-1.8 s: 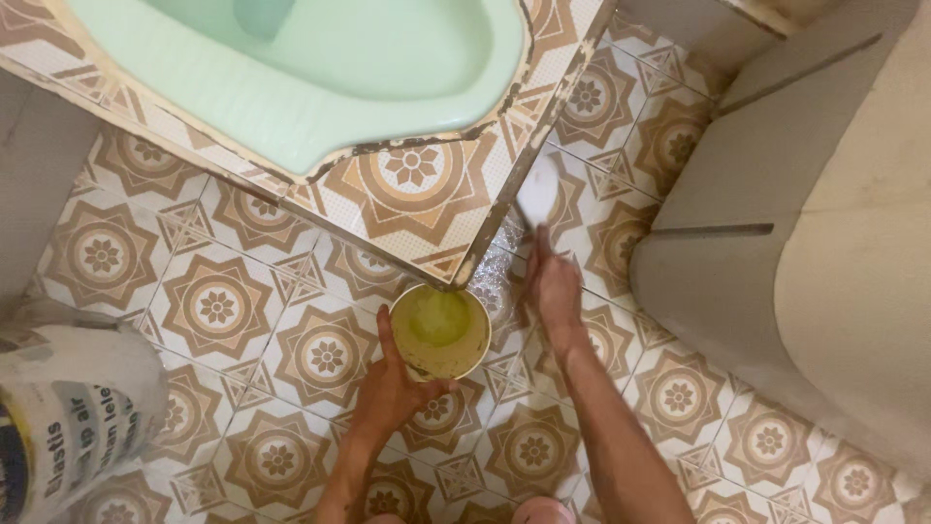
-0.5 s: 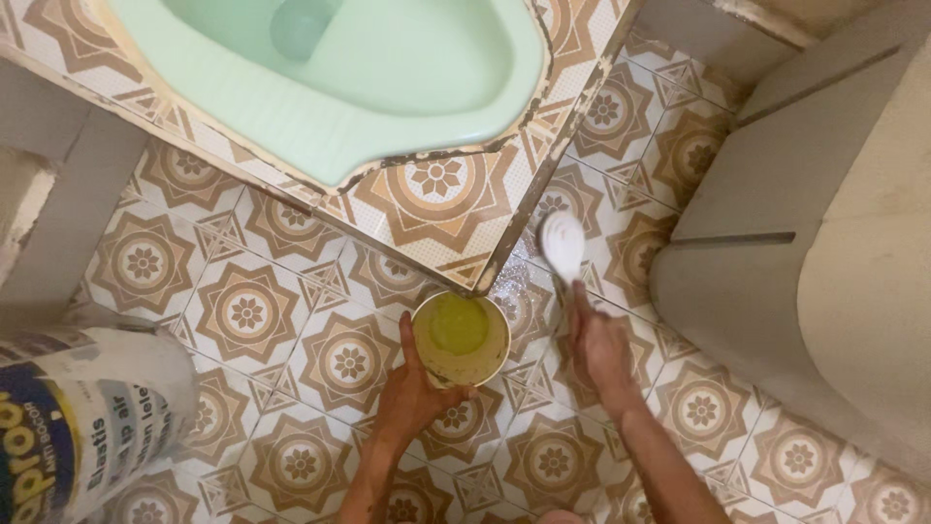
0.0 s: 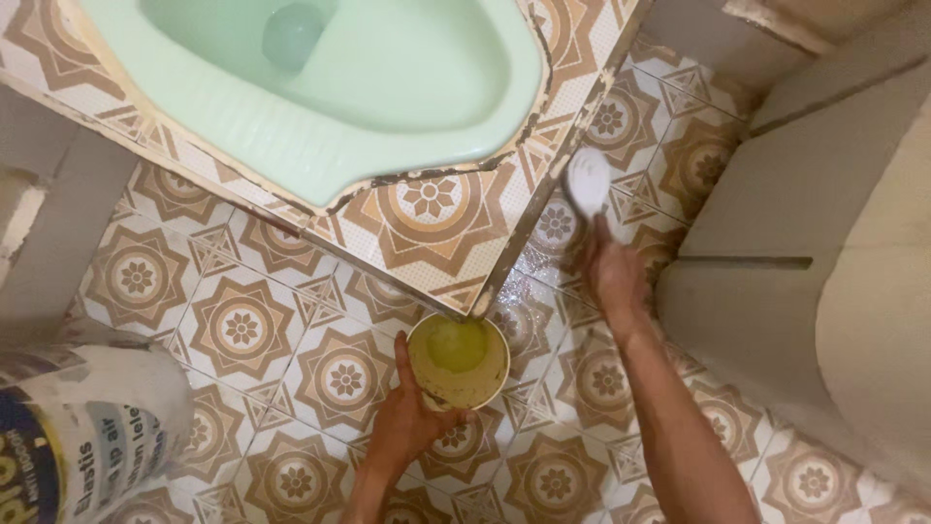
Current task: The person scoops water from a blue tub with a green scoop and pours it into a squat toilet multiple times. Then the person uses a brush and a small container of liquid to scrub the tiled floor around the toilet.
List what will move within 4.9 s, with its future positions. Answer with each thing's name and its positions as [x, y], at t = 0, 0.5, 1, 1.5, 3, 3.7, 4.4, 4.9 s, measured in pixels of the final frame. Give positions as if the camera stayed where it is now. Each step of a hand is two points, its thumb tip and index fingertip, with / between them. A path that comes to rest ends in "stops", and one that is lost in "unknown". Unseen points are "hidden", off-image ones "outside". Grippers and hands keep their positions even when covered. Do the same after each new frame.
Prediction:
white scrub brush: [592, 201] [627, 107] [527, 312] [516, 394] [625, 258] [676, 120] [625, 237] [685, 144]
right hand: [597, 235]/[594, 224] [616, 128]/[614, 131] [539, 349]/[540, 323] [560, 440]/[550, 402] [620, 294]/[629, 276] [656, 158]/[659, 158] [615, 277]/[616, 265] [671, 157]/[678, 160]

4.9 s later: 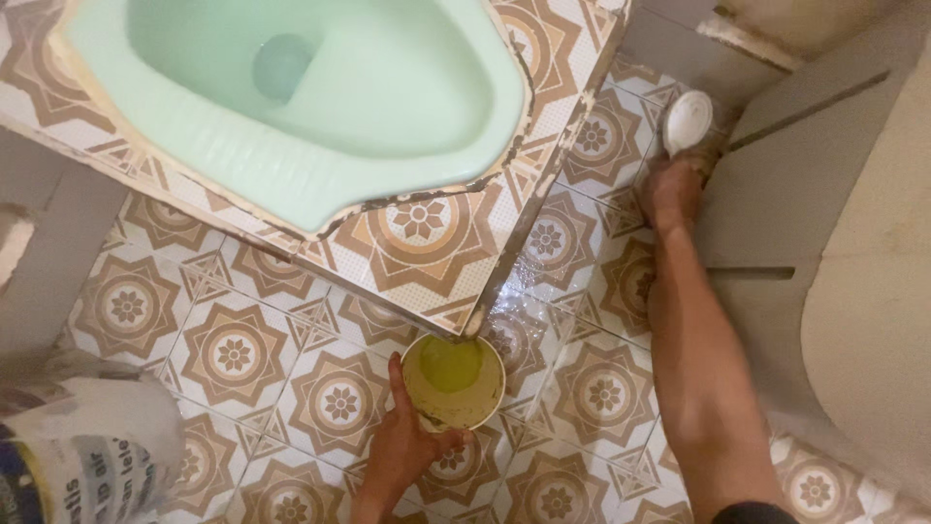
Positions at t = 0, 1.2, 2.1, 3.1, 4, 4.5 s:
small round container of yellow liquid: [452, 380] [508, 380] [519, 381] [506, 370] [492, 380] [498, 373]
white scrub brush: [682, 138] [579, 381] [642, 195] [613, 171] [560, 217] [623, 77]
left hand: [466, 431]/[388, 347] [521, 440]/[448, 353] [527, 438]/[454, 353] [521, 428]/[440, 349] [511, 438]/[425, 356] [509, 436]/[428, 358]
right hand: [668, 153]/[676, 155] [575, 436]/[592, 402] [631, 220]/[641, 201] [613, 202]/[616, 196] [567, 255]/[565, 240] [604, 109]/[610, 118]

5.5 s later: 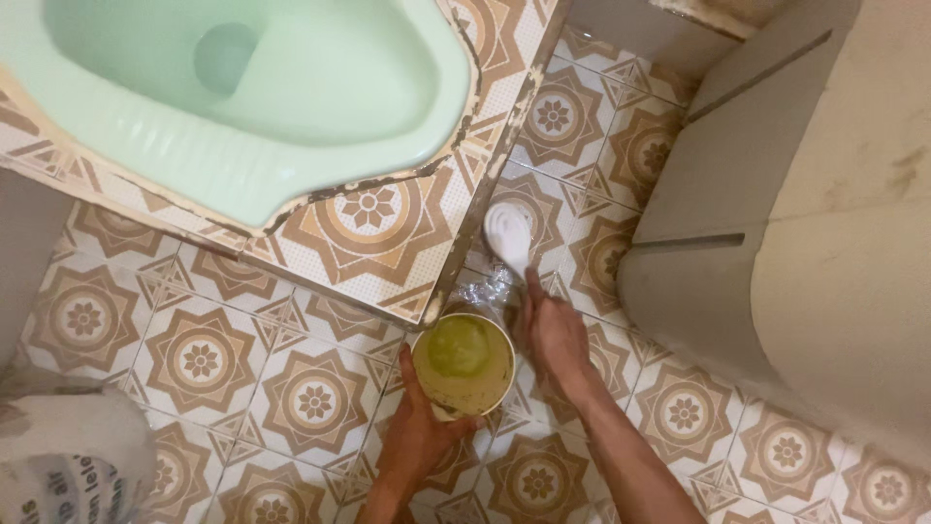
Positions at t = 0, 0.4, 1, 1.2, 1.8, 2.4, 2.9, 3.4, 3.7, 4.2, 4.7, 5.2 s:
white scrub brush: [515, 253] [607, 98] [666, 120] [631, 163] [585, 308] [666, 131] [597, 298] [608, 240] [659, 108] [623, 221] [587, 354] [583, 305]
right hand: [530, 295]/[533, 269] [604, 118]/[602, 126] [654, 130]/[640, 154] [626, 190]/[603, 220] [576, 349]/[591, 326] [635, 165]/[652, 151] [581, 342]/[599, 323] [602, 272]/[606, 258] [639, 139]/[649, 128] [603, 246]/[616, 234] [576, 402]/[588, 377] [577, 350]/[584, 330]

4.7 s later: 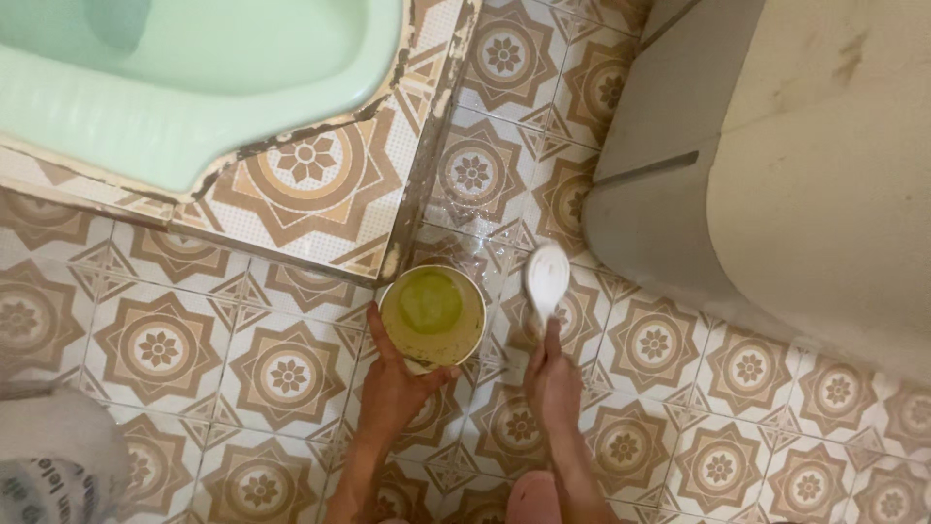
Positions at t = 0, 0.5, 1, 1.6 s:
small round container of yellow liquid: [432, 316] [427, 315] [444, 317] [459, 312]
white scrub brush: [548, 297] [540, 249] [540, 329] [514, 327]
left hand: [456, 367]/[367, 302] [450, 365]/[363, 303] [454, 377]/[382, 290] [471, 371]/[398, 284]
right hand: [542, 344]/[553, 319] [538, 294]/[545, 274] [530, 378]/[545, 353] [507, 375]/[519, 345]

